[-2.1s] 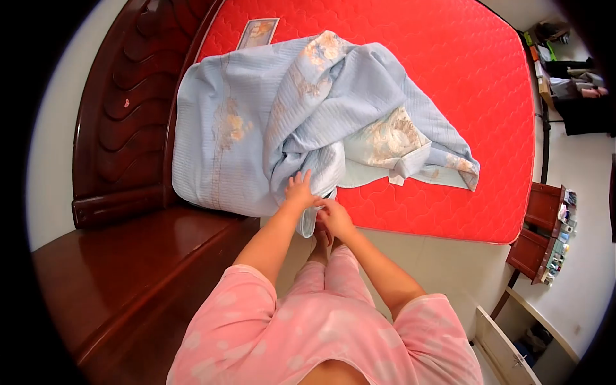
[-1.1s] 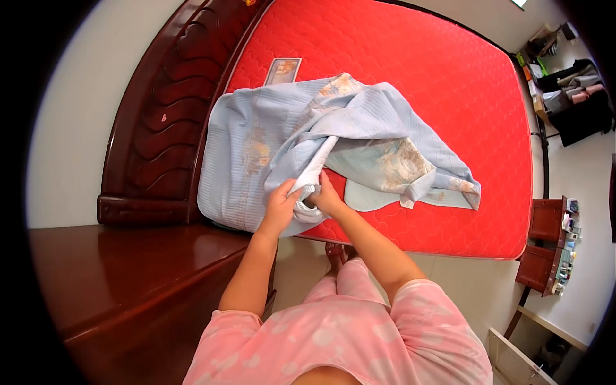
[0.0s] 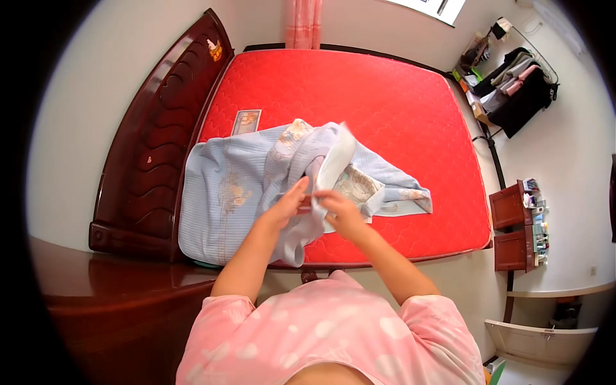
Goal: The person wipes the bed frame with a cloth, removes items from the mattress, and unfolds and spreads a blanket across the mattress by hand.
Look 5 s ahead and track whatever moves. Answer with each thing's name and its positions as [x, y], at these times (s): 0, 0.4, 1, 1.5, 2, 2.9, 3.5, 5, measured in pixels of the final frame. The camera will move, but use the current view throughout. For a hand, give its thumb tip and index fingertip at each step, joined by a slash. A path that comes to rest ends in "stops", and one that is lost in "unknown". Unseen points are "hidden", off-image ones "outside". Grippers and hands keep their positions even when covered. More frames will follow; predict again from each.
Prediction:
light blue floral quilted blanket: [294, 178] [306, 183] [323, 176] [334, 182] [342, 196] [341, 179] [334, 182] [349, 183]
left hand: [306, 182]/[311, 183] [330, 214]/[335, 203] [361, 221]/[367, 211] [375, 216]/[350, 211] [386, 228]/[387, 216] [388, 218]/[383, 209] [389, 218]/[382, 211] [407, 233]/[410, 226]
right hand: [325, 211]/[322, 206] [352, 235]/[347, 217] [373, 185]/[369, 177] [400, 225]/[395, 224] [422, 228]/[416, 222] [397, 200]/[394, 201] [379, 171]/[375, 174] [377, 123]/[376, 130]

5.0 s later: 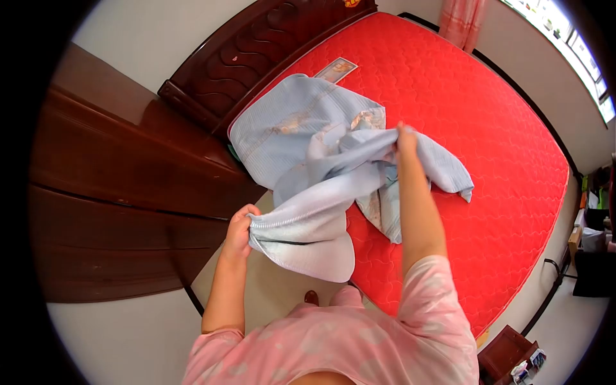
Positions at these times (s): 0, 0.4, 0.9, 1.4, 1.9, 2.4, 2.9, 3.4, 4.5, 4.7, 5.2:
light blue floral quilted blanket: [332, 164] [331, 157] [331, 167] [344, 239] [394, 275] [454, 295] [438, 276] [433, 280] [436, 284] [435, 279] [443, 283]
left hand: [257, 221]/[258, 217] [272, 222]/[275, 218] [282, 246]/[292, 236] [361, 328]/[369, 325] [403, 352]/[409, 347] [498, 339]/[499, 332] [425, 330]/[427, 322] [413, 324]/[418, 320] [431, 324]/[438, 318] [437, 308]/[444, 302] [467, 294]/[468, 292]
right hand: [398, 123]/[393, 131] [382, 165]/[389, 164] [398, 185]/[402, 175] [520, 307]/[530, 300] [472, 347]/[481, 340] [520, 332]/[528, 325] [467, 339]/[470, 336] [457, 326]/[462, 327] [464, 340]/[468, 341] [459, 343]/[464, 343] [480, 350]/[478, 351]

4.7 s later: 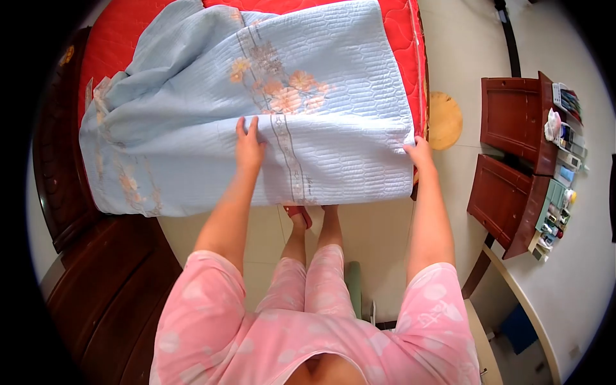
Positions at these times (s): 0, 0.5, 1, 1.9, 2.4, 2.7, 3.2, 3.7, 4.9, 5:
light blue floral quilted blanket: [250, 111] [262, 103] [279, 109] [272, 122] [256, 103] [256, 103] [248, 102] [236, 102] stops
left hand: [261, 140]/[256, 124] [278, 79]/[278, 74] [302, 148]/[300, 121] [275, 201]/[272, 190] [280, 147]/[266, 122] [289, 146]/[279, 117] [281, 148]/[274, 119] [263, 148]/[257, 127] [148, 259]/[142, 251] [141, 251]/[135, 243]
right hand: [405, 146]/[415, 139] [448, 131]/[448, 134] [423, 158]/[437, 154] [425, 198]/[434, 192] [400, 141]/[402, 135] [365, 62]/[372, 46] [400, 25]/[406, 25] [338, 111]/[358, 84] [155, 203]/[156, 192] [161, 194]/[164, 184]

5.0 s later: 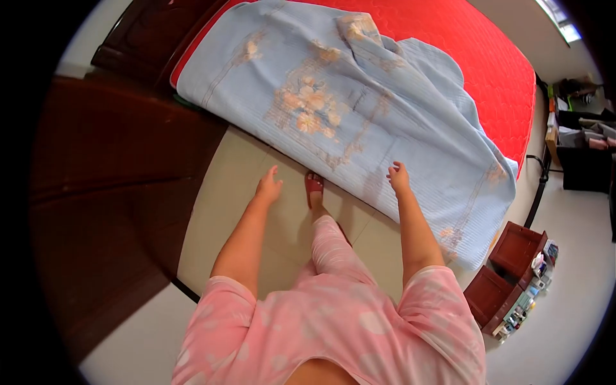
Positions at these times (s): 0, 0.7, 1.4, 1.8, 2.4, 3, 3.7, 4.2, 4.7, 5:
light blue floral quilted blanket: [356, 116] [342, 102] [343, 122] [341, 121] [333, 111] [333, 111] [310, 100] [338, 118] stops
left hand: [279, 182]/[274, 167] [285, 112]/[287, 96] [298, 91]/[297, 88] [283, 101]/[280, 87] [262, 122]/[263, 104] [226, 85]/[222, 74] [188, 65]/[185, 63] [189, 64]/[182, 60] [225, 85]/[226, 75] [224, 71]/[224, 64]
right hand: [389, 168]/[393, 163] [384, 132]/[399, 122] [395, 120]/[401, 116] [397, 111]/[399, 106] [375, 138]/[387, 125] [311, 70]/[324, 65] [285, 38]/[291, 38] [269, 42]/[272, 36] [254, 87]/[265, 75] [274, 85]/[281, 75]

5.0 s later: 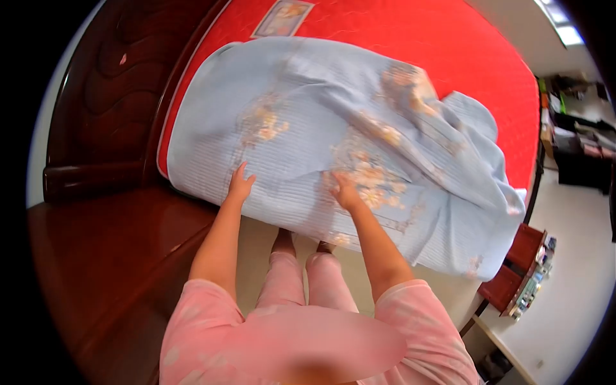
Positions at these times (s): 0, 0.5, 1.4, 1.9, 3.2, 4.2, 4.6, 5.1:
light blue floral quilted blanket: [346, 149] [346, 149] [346, 149] [346, 149] [471, 221] [473, 211] stops
left hand: [254, 176]/[245, 162] [348, 256]/[350, 236] [440, 295]/[443, 282] [461, 288]/[461, 279] [476, 270]/[477, 260] [505, 287]/[506, 280] [518, 284]/[519, 277] [537, 288]/[538, 283]
right hand: [331, 190]/[334, 173] [434, 287]/[441, 278] [455, 350]/[457, 346] [489, 328]/[489, 324] [489, 273]/[490, 272] [513, 302]/[514, 298] [526, 305]/[527, 302] [541, 295]/[541, 293]

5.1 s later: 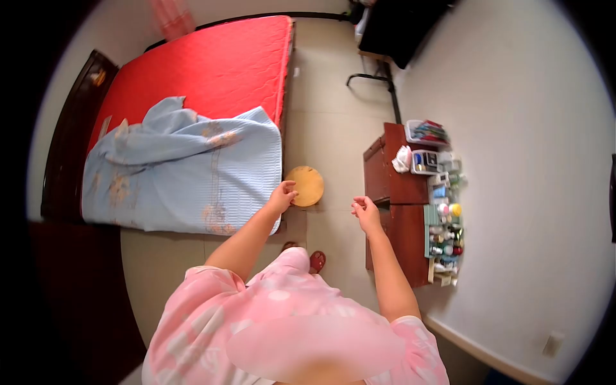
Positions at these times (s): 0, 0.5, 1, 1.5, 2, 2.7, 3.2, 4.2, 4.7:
light blue floral quilted blanket: [188, 168] [188, 168] [188, 168] [188, 168] [202, 168] [190, 158] [185, 163] [210, 142] [227, 134]
left hand: [296, 193]/[295, 184] [277, 142]/[274, 137] [243, 136]/[239, 136] [263, 114]/[260, 117] [252, 114]/[249, 117] [222, 132]/[218, 135] [223, 131]/[218, 133] [254, 105]/[253, 110] [269, 136]/[256, 143]
right hand: [355, 204]/[355, 201] [338, 133]/[337, 132] [281, 103]/[280, 104] [265, 87]/[265, 88] [249, 113]/[249, 114] [229, 116]/[227, 117] [198, 116]/[199, 118] [247, 84]/[250, 85] [256, 63]/[258, 59]

